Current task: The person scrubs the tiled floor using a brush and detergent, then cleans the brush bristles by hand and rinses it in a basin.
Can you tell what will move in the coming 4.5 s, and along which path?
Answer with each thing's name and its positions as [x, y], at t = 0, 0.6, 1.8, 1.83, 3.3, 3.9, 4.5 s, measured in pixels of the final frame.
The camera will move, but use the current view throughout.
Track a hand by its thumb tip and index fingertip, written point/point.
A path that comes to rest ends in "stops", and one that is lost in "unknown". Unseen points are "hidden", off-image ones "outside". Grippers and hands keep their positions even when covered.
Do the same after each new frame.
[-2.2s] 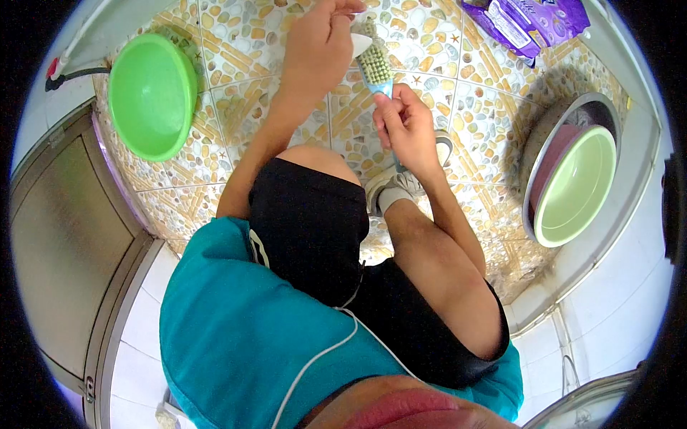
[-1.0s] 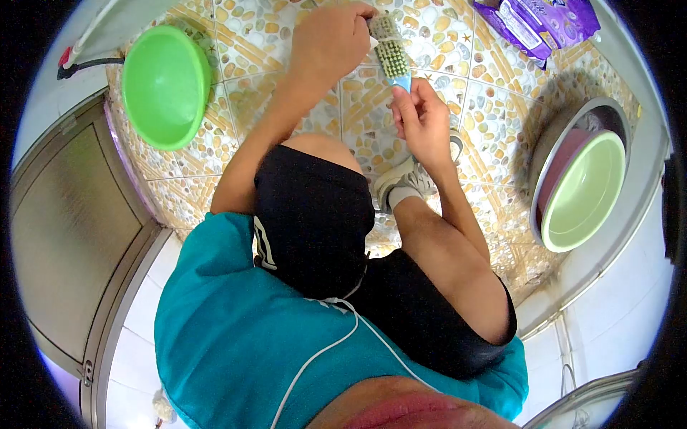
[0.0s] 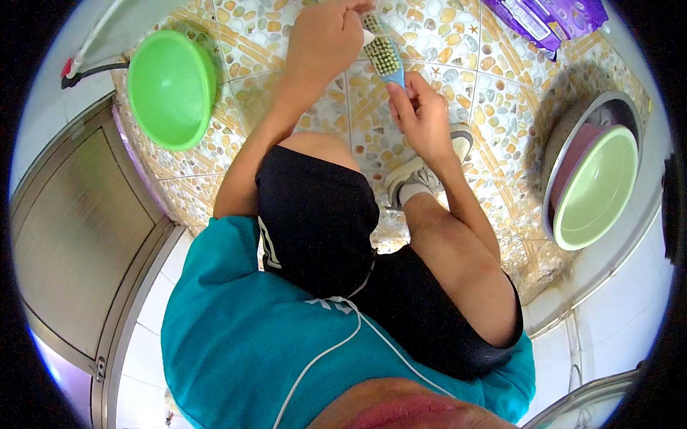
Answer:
white detergent spray bottle: [367, 38] [362, 39] [352, 37] [354, 38] [349, 38] [357, 43] [354, 42]
left hand: [342, 23]/[333, 24] [342, 19]/[333, 21] [335, 20]/[329, 23] [336, 21]/[330, 22] [335, 14]/[327, 15] [358, 1]/outside [345, 16]/[334, 18]

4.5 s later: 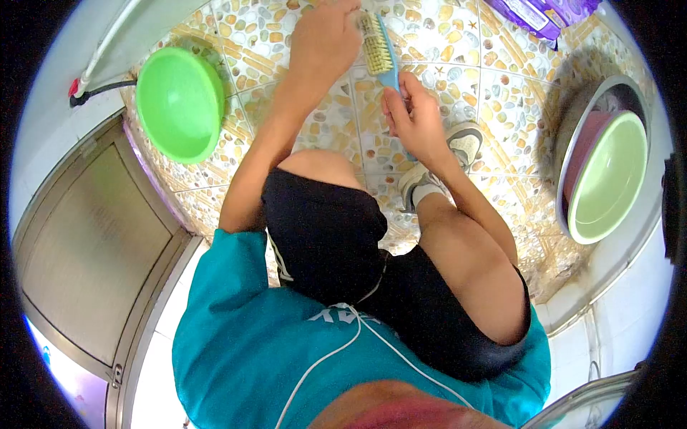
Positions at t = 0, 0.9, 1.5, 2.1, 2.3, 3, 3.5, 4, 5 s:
blue scrub brush: [390, 79] [389, 84] [444, 99] [476, 112] [456, 106] [296, 89] [217, 100] [205, 123] [213, 117]
white detergent spray bottle: [355, 47] [350, 46] [347, 37] [511, 4] [486, 11] stops
bright green plastic basin: [179, 105] [179, 105] [179, 105] [179, 105] [179, 105] [186, 123] [186, 141] [214, 178] [209, 203]
left hand: [341, 23]/[331, 26] [331, 23]/[323, 29] [367, 45]/[357, 23] [516, 17]/outside [482, 19]/outside [213, 116]/[223, 104] [209, 169]/[214, 159] [235, 212]/[238, 207] [200, 197]/[195, 196]
right hand: [392, 91]/[391, 94] [390, 96]/[375, 92] [442, 109]/[429, 105] [472, 117]/[465, 113] [454, 113]/[446, 111] [300, 100]/[304, 101] [220, 105]/[223, 107] [207, 128]/[212, 129] [217, 119]/[227, 121]

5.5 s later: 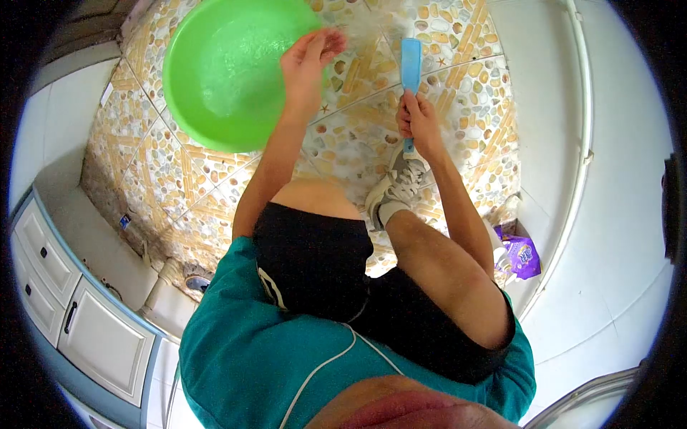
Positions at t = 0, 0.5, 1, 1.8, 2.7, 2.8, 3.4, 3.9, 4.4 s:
blue scrub brush: [410, 86] [405, 88] [407, 78] [408, 54] [430, 62] [415, 79] [415, 57] [397, 67] [381, 65]
left hand: [317, 36]/[332, 32] [251, 72]/[252, 72] [356, 71]/[354, 58] [393, 60]/[394, 54] [441, 64]/[437, 81] [431, 75]/[420, 85] [416, 42]/[405, 62] [396, 57]/[395, 76] [378, 44]/[373, 55]
right hand: [407, 92]/[404, 109] [404, 95]/[403, 112] [406, 84]/[402, 100] [407, 55]/[413, 78] [431, 64]/[418, 78] [419, 78]/[407, 90] [414, 54]/[410, 70] [398, 77]/[393, 91] [384, 73]/[378, 77]

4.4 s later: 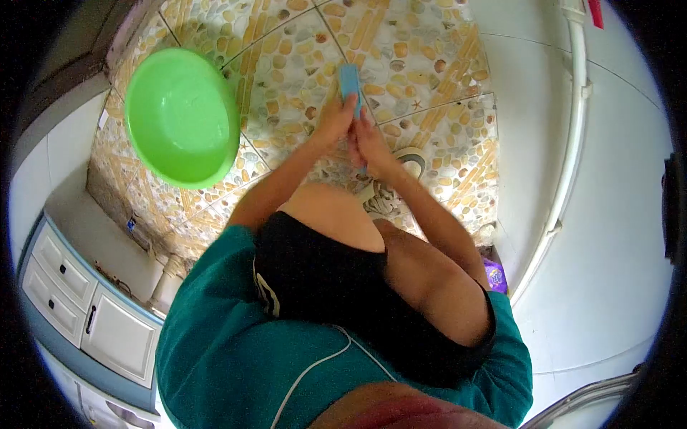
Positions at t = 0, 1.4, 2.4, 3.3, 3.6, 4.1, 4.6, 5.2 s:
blue scrub brush: [354, 107] [270, 118] [375, 129] [457, 106] [443, 88] [415, 67] [376, 100] [393, 81]
left hand: [351, 86]/[349, 92] [270, 114]/[285, 122] [382, 122]/[375, 129] [457, 97]/[441, 102] [448, 91]/[429, 96] [421, 68]/[403, 80] [383, 99]/[369, 108] [397, 81]/[394, 95]
right hand: [354, 120]/[351, 119] [277, 127]/[278, 137] [379, 138]/[371, 141] [449, 107]/[441, 110] [434, 100]/[425, 104] [412, 80]/[397, 82] [374, 116]/[368, 120] [398, 94]/[389, 95]

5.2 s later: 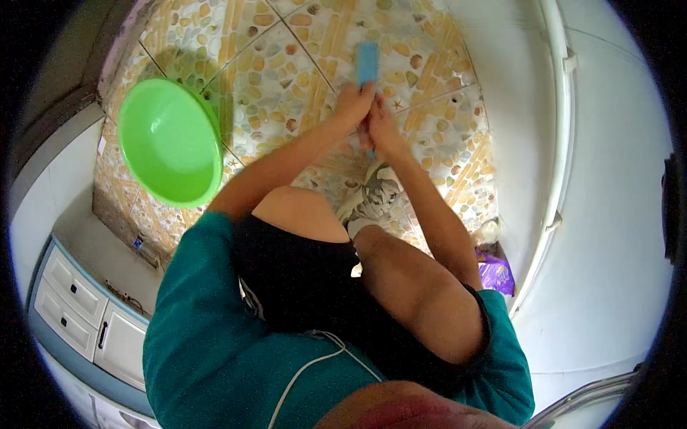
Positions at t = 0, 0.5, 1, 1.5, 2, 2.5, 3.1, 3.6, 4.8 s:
blue scrub brush: [368, 84] [362, 32] [419, 59] [388, 10] [415, 101] [339, 85] [332, 71] [333, 123] [358, 102]
left hand: [372, 83]/[371, 97] [370, 29]/[368, 45] [422, 58]/[407, 62] [395, 5]/[387, 4] [419, 102]/[400, 98] [344, 80]/[331, 83] [335, 67]/[325, 72] [341, 123]/[330, 129] [366, 104]/[346, 106]
right hand: [374, 96]/[366, 98] [358, 42]/[353, 58] [416, 67]/[399, 82] [393, 23]/[384, 40] [409, 110]/[390, 126] [340, 96]/[337, 97] [332, 82]/[331, 100] [331, 140]/[338, 150] [353, 122]/[342, 140]

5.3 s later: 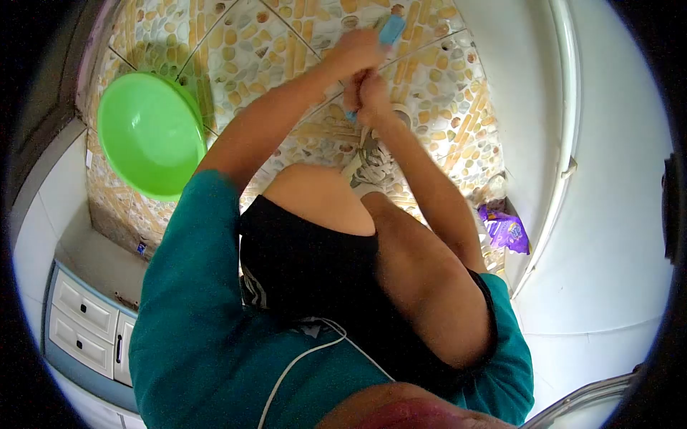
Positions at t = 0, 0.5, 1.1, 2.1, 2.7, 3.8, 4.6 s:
blue scrub brush: [384, 45] [353, 60] [338, 52] [367, 85] [390, 71] [297, 8] [272, 95]
left hand: [391, 49]/[371, 52] [363, 60]/[343, 66] [343, 45]/[325, 56] [378, 84]/[356, 81] [395, 73]/[374, 77] outside/[296, 23] [262, 86]/[269, 100]
right hand: [372, 60]/[360, 81] [348, 75]/[338, 95] [331, 69]/[332, 85] [361, 99]/[350, 116] [373, 87]/[361, 101] [302, 16]/[304, 41] [277, 101]/[285, 112]

